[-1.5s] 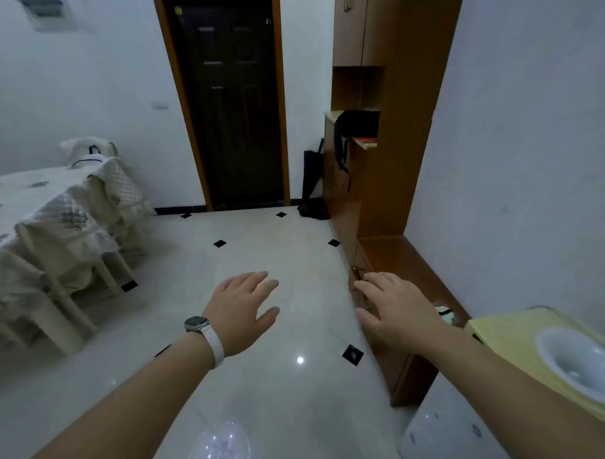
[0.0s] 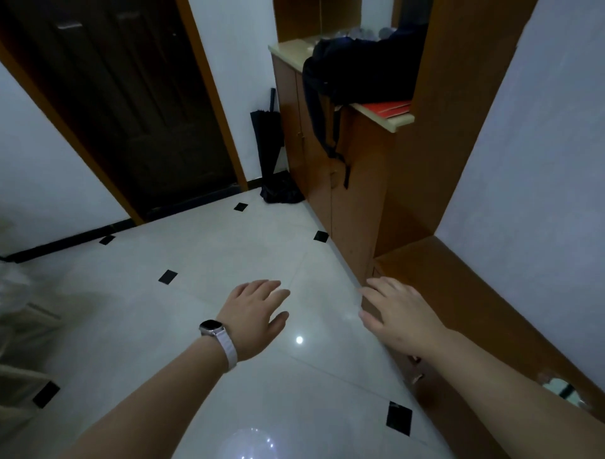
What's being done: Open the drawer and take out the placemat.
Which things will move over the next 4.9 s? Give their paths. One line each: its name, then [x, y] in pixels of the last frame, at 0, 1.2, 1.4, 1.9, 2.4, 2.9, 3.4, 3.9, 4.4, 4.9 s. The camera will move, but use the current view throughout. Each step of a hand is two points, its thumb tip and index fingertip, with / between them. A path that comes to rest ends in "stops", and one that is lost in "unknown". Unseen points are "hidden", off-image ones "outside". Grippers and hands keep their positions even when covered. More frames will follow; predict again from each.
wooden drawer with white interior: [408, 352] [408, 352] [408, 352] [402, 313] [399, 314] [384, 309] [377, 313] [370, 315] [374, 312] [378, 313]
left hand: [284, 315]/[282, 298] [349, 263]/[358, 263] [364, 285]/[374, 282] [380, 315]/[390, 312] [371, 320]/[382, 315] [363, 301]/[372, 294] [355, 303]/[361, 299] [343, 309]/[347, 305] [350, 306]/[354, 303] [368, 302]/[371, 300]
right hand: [360, 308]/[357, 285] [364, 290]/[379, 289] [371, 309]/[382, 309] [387, 323]/[398, 319] [378, 327]/[388, 323] [377, 322]/[386, 319] [370, 328]/[377, 326] [357, 336]/[364, 334] [362, 326]/[371, 329] [383, 330]/[392, 333]

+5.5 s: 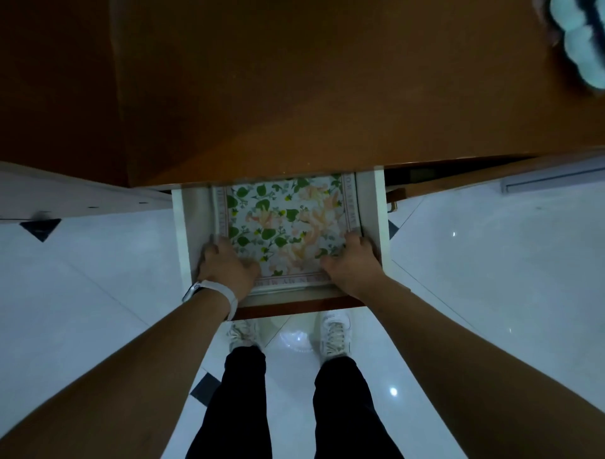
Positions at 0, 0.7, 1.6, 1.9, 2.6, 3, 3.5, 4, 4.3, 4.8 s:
white placemat with green leaves and peach flowers: [286, 227] [286, 229] [283, 234] [280, 236] [265, 258] [275, 247] [272, 243] [287, 238] [308, 273] [335, 290]
left hand: [256, 263]/[225, 238] [262, 247]/[214, 242] [246, 246]/[229, 234] [241, 244]/[227, 230] [221, 284]/[201, 270] [224, 248]/[213, 233] [214, 241]/[208, 225] [228, 235]/[220, 222] [247, 279]/[240, 268] [276, 296]/[258, 282]
right hand: [322, 255]/[348, 234] [310, 246]/[347, 232] [316, 254]/[342, 234] [318, 255]/[339, 236] [311, 267]/[323, 259] [334, 259]/[337, 254] [322, 242]/[336, 237] [342, 244]/[343, 236] [385, 284]/[381, 270] [417, 316]/[421, 295]

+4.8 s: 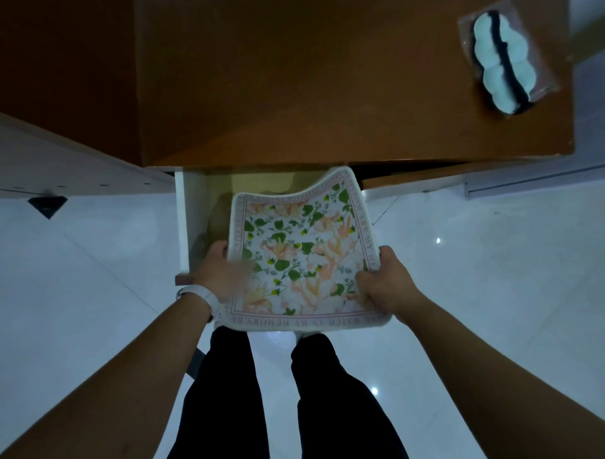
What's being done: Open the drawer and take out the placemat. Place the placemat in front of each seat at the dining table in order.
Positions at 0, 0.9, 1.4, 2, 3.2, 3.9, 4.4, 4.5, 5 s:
white placemat with green leaves and peach flowers: [301, 257] [251, 273] [225, 436] hidden hidden hidden hidden hidden hidden
left hand: [254, 259]/[240, 248] [170, 278]/[141, 234] [32, 377]/outside unknown
right hand: [361, 278]/[366, 262] [346, 311]/[366, 286] outside unknown

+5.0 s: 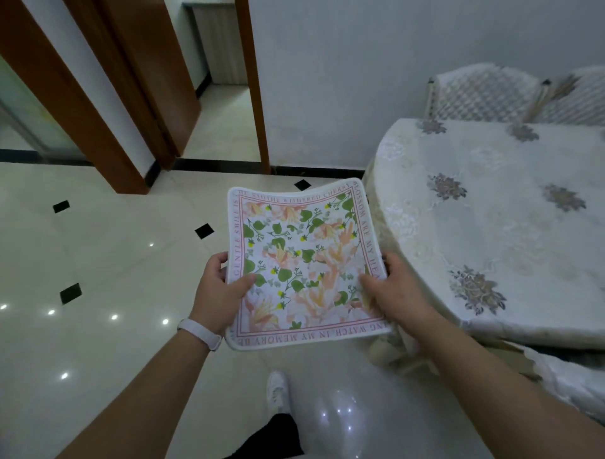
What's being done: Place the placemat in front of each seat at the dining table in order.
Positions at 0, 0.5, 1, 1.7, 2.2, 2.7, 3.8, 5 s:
white placemat with green leaves and peach flowers: [302, 265] [318, 175] [353, 141] [441, 141] [473, 146] [464, 168] [464, 168] [466, 184]
left hand: [254, 274]/[238, 257] [279, 174]/[271, 161] [324, 131]/[318, 122] [417, 126]/[417, 119] [458, 130]/[464, 127] [455, 149]/[462, 146] [458, 146]/[462, 143] [468, 157]/[476, 159]
right hand: [360, 274]/[366, 259] [363, 187]/[372, 179] [387, 155]/[393, 151] [466, 163]/[477, 164] [477, 168]/[489, 173] [462, 191]/[469, 199] [462, 190]/[471, 195] [453, 213]/[467, 219]

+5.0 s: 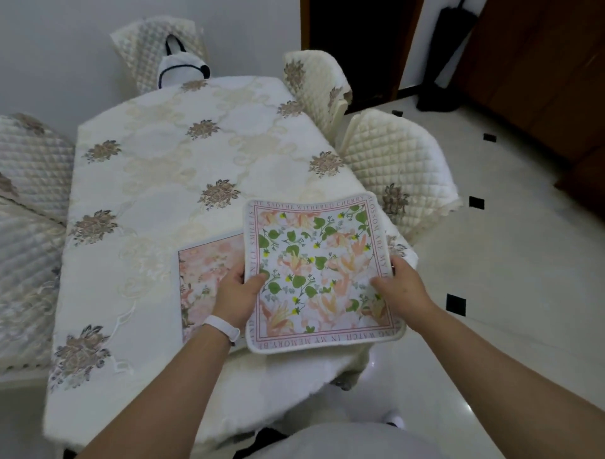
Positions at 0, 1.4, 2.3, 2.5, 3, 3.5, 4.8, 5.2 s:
white placemat with green leaves and peach flowers: [319, 271] [597, 148] [576, 71] [566, 53] [485, 37] [433, 13] [316, 1] outside
left hand: [264, 275]/[266, 265] [541, 140]/[546, 135] [542, 70]/[546, 64] [533, 55]/[536, 48] [457, 47]/[456, 42] [409, 24]/[406, 22] [304, 10]/[301, 9] [259, 6]/[256, 5]
right hand: [375, 277]/[374, 262] outside outside [599, 60]/[599, 56] [515, 36]/[514, 32] [461, 9]/[459, 4] outside outside

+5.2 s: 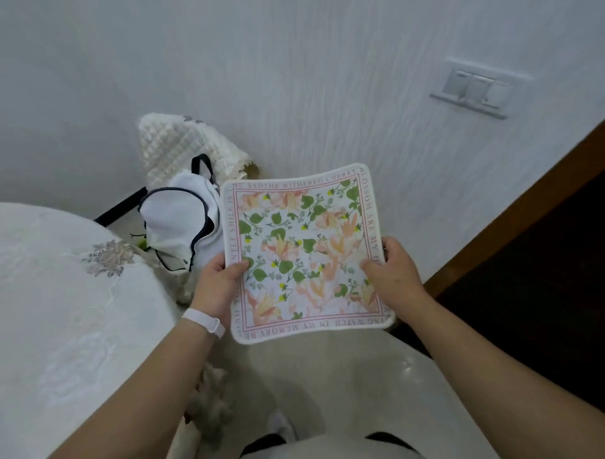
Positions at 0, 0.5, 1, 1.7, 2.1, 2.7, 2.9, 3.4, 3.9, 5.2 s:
white placemat with green leaves and peach flowers: [302, 254] [233, 210] [178, 194] [66, 260] [43, 275] [57, 285] [58, 288] [62, 292] [65, 295] [52, 290]
left hand: [247, 264]/[250, 255] [187, 231]/[187, 225] [140, 229]/[138, 227] [44, 322]/[36, 318] [51, 321]/[32, 322] [84, 313]/[67, 318] [79, 325]/[67, 337] [22, 332]/outside outside [108, 259]/[68, 290]
right hand: [365, 258]/[366, 248] [284, 200]/[282, 191] [215, 171]/[210, 166] [86, 212]/[77, 211] [46, 224]/[38, 227] [37, 245]/[29, 249] [38, 248]/[20, 250] [31, 317]/outside [0, 331]/outside [90, 274]/[62, 285]

